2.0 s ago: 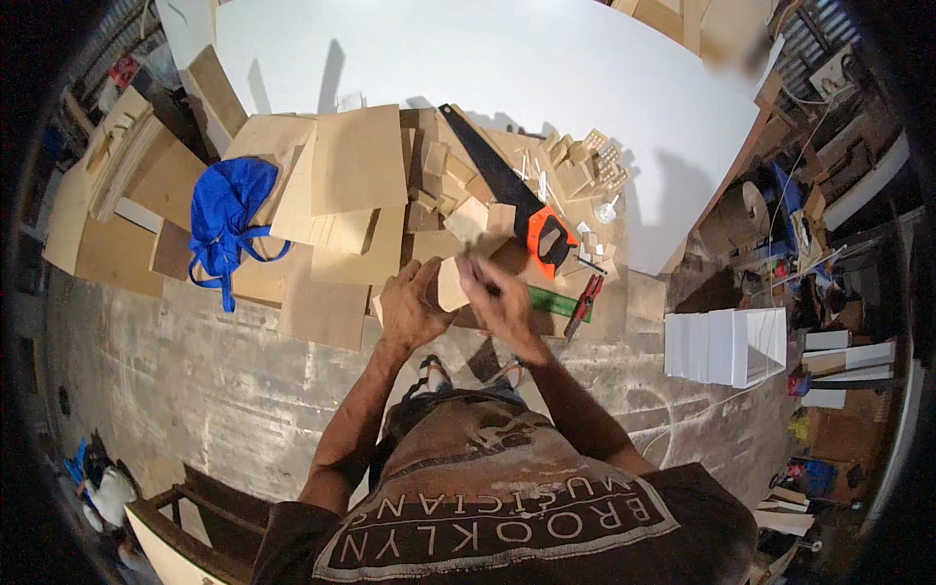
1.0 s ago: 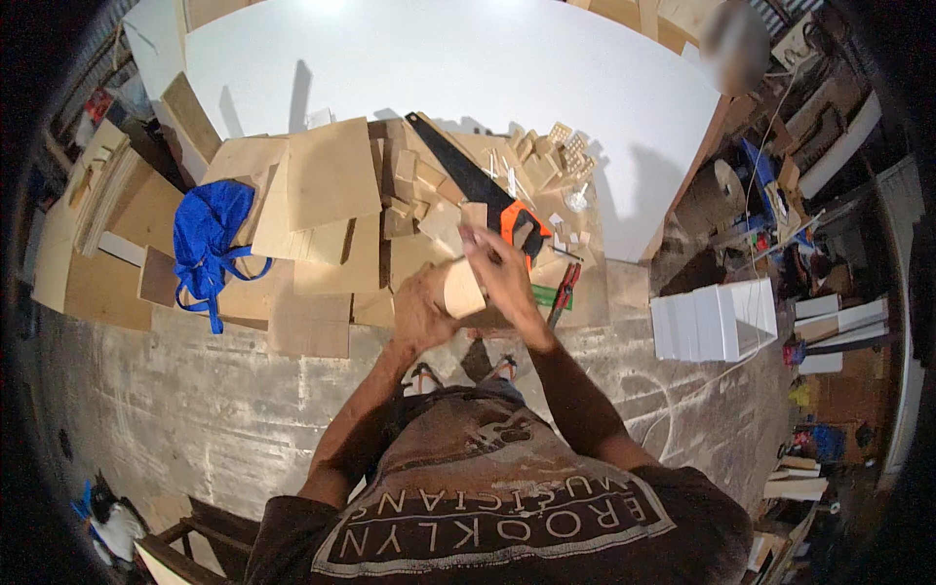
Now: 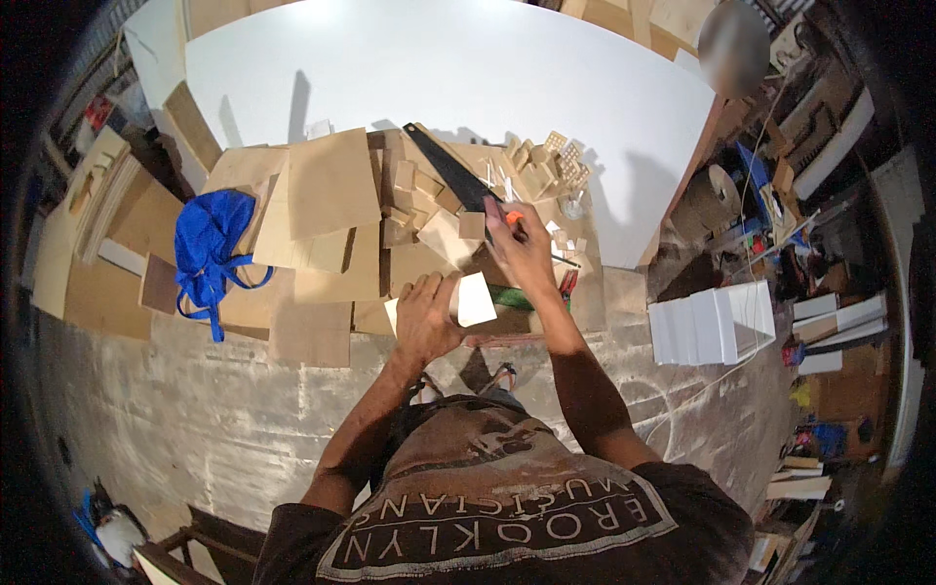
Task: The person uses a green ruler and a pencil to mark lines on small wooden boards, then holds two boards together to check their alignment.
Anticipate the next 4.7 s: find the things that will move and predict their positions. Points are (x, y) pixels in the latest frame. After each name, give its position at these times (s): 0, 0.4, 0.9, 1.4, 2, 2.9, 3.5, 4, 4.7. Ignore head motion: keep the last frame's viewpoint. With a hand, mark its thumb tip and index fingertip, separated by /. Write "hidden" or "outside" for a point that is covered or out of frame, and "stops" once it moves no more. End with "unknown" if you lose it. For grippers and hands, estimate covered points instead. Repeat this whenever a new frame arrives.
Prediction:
rectangular plywood board: (446, 306) (465, 312) (481, 323) (447, 314) (398, 316) (478, 311) (389, 318) (384, 337) (439, 344)
brown sanding block: (494, 216) (498, 290) (477, 258) (470, 272) (418, 242) stops
red utility knife: (567, 288) (567, 288) (567, 288) (567, 288) (567, 288) (567, 288) (569, 298) (498, 251) (463, 223)
left hand: (472, 319)/(458, 277) (463, 317)/(469, 282) (471, 351)/(487, 332) (445, 318)/(447, 308) (387, 294)/(390, 281) (469, 322)/(475, 321) (388, 333)/(394, 343) (398, 350)/(389, 353) (431, 364)/(426, 343)
right hand: (491, 231)/(499, 219) (504, 276)/(498, 272) (480, 258)/(484, 266) (455, 268)/(462, 264) (419, 304)/(420, 295) (501, 316)/(494, 322) (565, 309)/(558, 297) (500, 269)/(505, 257) (449, 338)/(442, 324)

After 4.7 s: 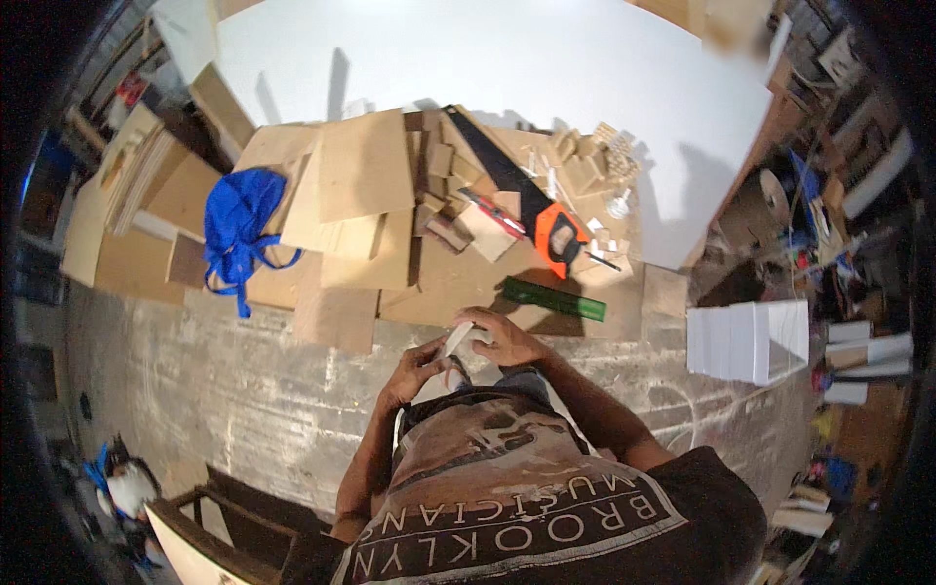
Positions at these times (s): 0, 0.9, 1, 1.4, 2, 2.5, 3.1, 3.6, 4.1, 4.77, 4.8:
rectangular plywood board: (458, 342) (546, 319) (524, 322) (450, 336) (408, 314) (402, 314) (465, 301) (465, 283) (456, 288) stops
orange-handled hand saw: (519, 187) (519, 187) (519, 187) (498, 191) (515, 173) (378, 188) (369, 191) stops
small plywood square: hidden hidden hidden hidden hidden hidden hidden (565, 251) (566, 250) (545, 262) (548, 262)
left hand: (448, 363)/(445, 339) (516, 327)/(506, 331) (502, 332)/(492, 335) (427, 353)/(425, 351) (389, 327)/(390, 331) (377, 329)/(377, 328) (438, 318)/(436, 317) (439, 304)/(433, 307) (420, 334)/(398, 330) (520, 281)/(520, 278) (531, 277)/(531, 273)
right hand: (468, 337)/(461, 322) (558, 316)/(563, 317) (552, 300)/(558, 300) (549, 234)/(555, 219) (583, 226)/(585, 209) (416, 231)/(423, 219) (493, 291)/(497, 278) (575, 284)/(579, 278) (552, 251)/(563, 231) (549, 278)/(550, 255) (551, 281)/(552, 258)

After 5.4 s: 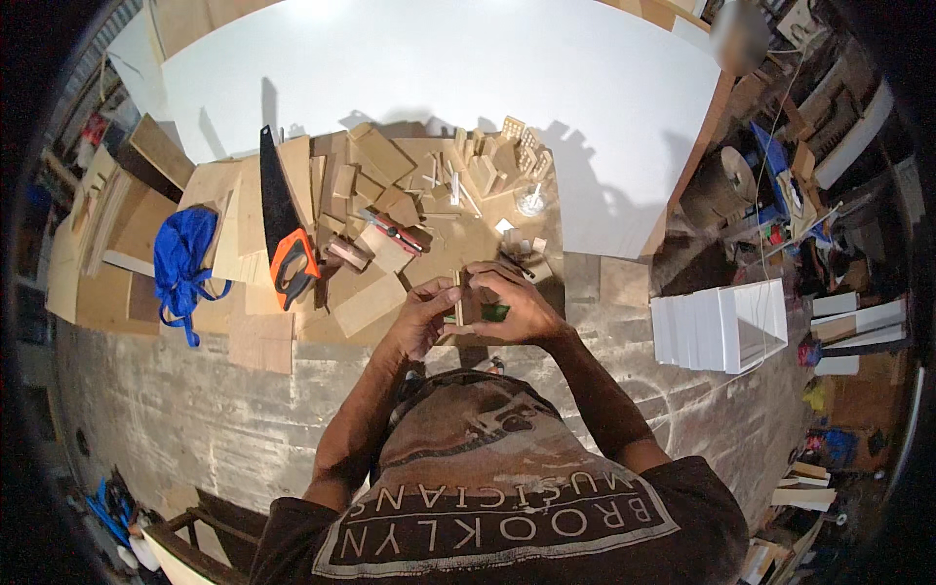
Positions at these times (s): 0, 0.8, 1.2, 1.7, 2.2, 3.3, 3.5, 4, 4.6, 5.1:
small plywood square: (464, 297) (456, 301) (455, 301) (456, 300) (461, 285) (463, 299) (464, 303) (476, 288) (480, 253) (475, 252)
small plywood square: (458, 297) (449, 300) (445, 298) (449, 299) (458, 292) (459, 302) (460, 304) (473, 291) (478, 256) (474, 256)
left hand: (454, 292)/(463, 288) (438, 305)/(456, 290) (435, 302)/(452, 286) (439, 299)/(454, 287) (440, 295)/(442, 284) (464, 331)/(456, 282) (467, 333)/(461, 284) (464, 316)/(455, 275) (422, 335)/(420, 324) (379, 319)/(367, 294)
right hand: (470, 329)/(471, 284) (461, 330)/(465, 286) (462, 332)/(465, 284) (466, 322)/(469, 306) (474, 293)/(477, 287) (469, 327)/(472, 271) (470, 329)/(470, 275) (469, 306)/(470, 282) (471, 270)/(475, 259) (468, 268)/(471, 257)

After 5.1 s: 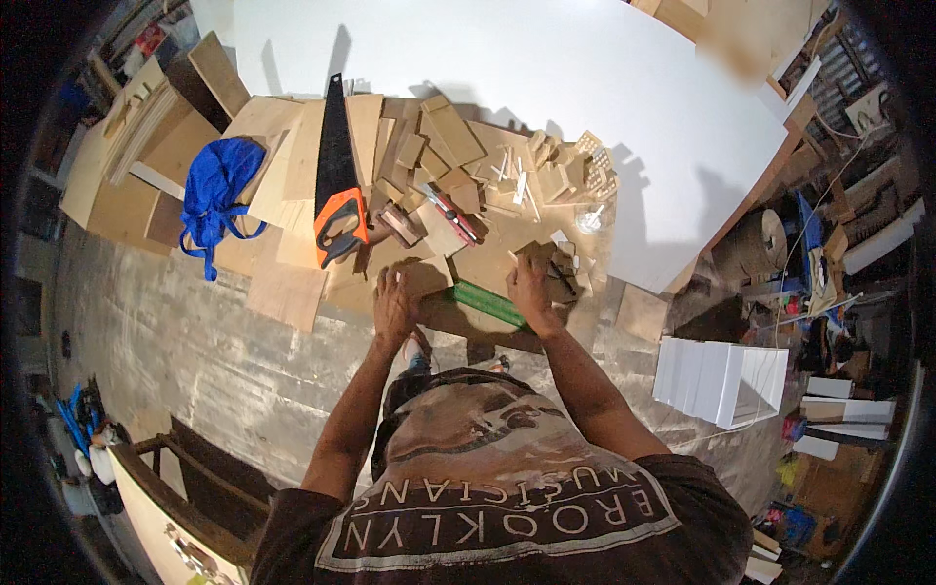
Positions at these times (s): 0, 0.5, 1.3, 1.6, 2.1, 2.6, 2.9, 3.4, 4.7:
rectangular plywood board: (417, 281) (446, 286) (465, 309) (466, 311) (475, 314) (475, 314) (478, 308) (477, 305) (450, 308)
small plywood square: (526, 256) (475, 280) (486, 277) (487, 275) (514, 290) (505, 321) (511, 317) (515, 317) (490, 324)
small plywood square: (524, 259) (471, 283) (481, 279) (480, 277) (479, 275) (458, 266) (461, 262) (463, 261) (441, 271)
left hand: (416, 297)/(410, 270) (440, 305)/(438, 295) (465, 292)/(467, 264) (467, 297)/(466, 273) (458, 292)/(458, 263) (442, 274)/(442, 240) (441, 272)/(445, 249) (443, 272)/(446, 254) (418, 276)/(428, 266)
right hand: (515, 269)/(520, 259) (476, 289)/(478, 277) (486, 292)/(484, 271) (483, 303)/(485, 275) (505, 309)/(514, 271) (496, 340)/(499, 312) (492, 328)/(505, 297) (488, 333)/(512, 290) (466, 337)/(487, 298)

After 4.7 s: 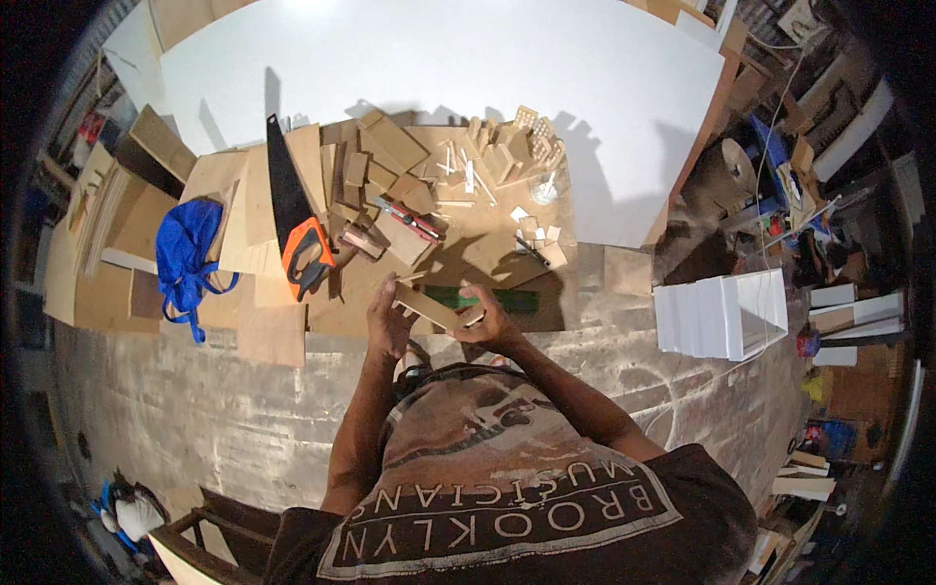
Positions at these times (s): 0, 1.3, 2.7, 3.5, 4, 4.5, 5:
rectangular plywood board: (429, 307) (463, 314) (396, 297) (393, 297) (398, 292) (378, 289) (378, 289)
small plywood square: (472, 314) (446, 278) (476, 255) (429, 283) (434, 278) (414, 281) (417, 278)
small plywood square: (411, 273) (432, 281) hidden hidden hidden (359, 295) (356, 299)
left hand: (390, 284)/(398, 272) (453, 309)/(419, 258) (392, 327)/(373, 281) (388, 320)/(391, 278) (391, 314)/(391, 279) (361, 316)/(344, 278) (360, 314)/(344, 282)
right hand: (453, 332)/(464, 290) (449, 277)/(453, 273) (459, 290)/(461, 253) (438, 305)/(418, 262) (438, 299)/(421, 259) (423, 302)/(407, 256) (426, 302)/(414, 254)

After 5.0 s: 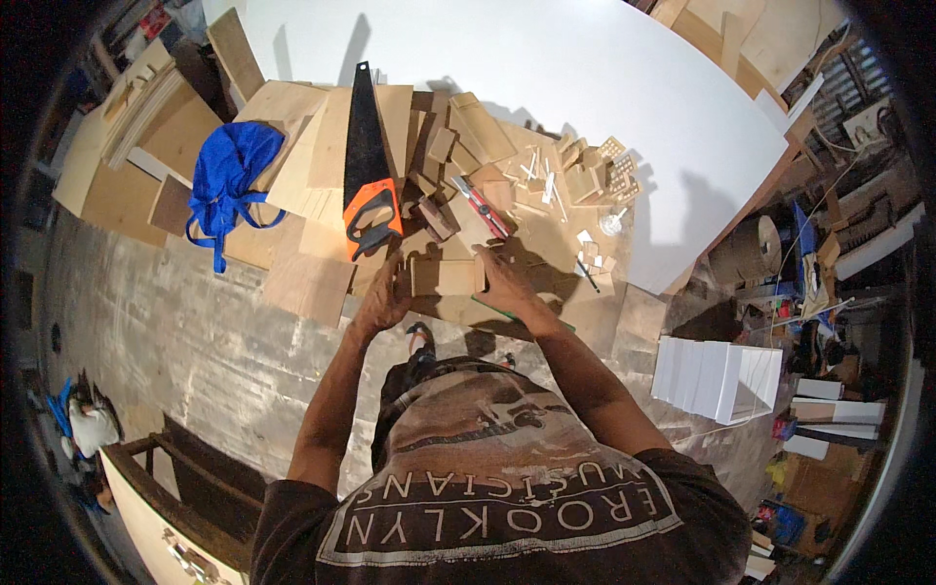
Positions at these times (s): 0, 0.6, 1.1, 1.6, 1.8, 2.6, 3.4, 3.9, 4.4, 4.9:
small plywood square: (411, 275) (402, 274) (397, 272) (411, 264) (420, 262) (423, 278) (492, 290) (456, 267) (423, 245) (426, 236)
small brown wood piece: (497, 195) (497, 195) (497, 195) (497, 195) (497, 195) (494, 178) (520, 286) hidden hidden hidden
left hand: (411, 290)/(403, 254) (414, 300)/(402, 252) (404, 293)/(390, 256) (415, 288)/(407, 247) (424, 287)/(423, 245) (440, 297)/(419, 264) (516, 326)/(500, 260) (524, 262)/(494, 225) (436, 238)/(423, 229) (425, 239)/(421, 213)
right hand: (478, 296)/(480, 247) (472, 292)/(476, 248) (476, 274)/(493, 265) (484, 277)/(496, 284) (486, 279)/(500, 284) (492, 194)/(508, 173) (498, 307)/(501, 279) (538, 260)/(554, 252) (491, 186)/(505, 163) (496, 187)/(509, 167)

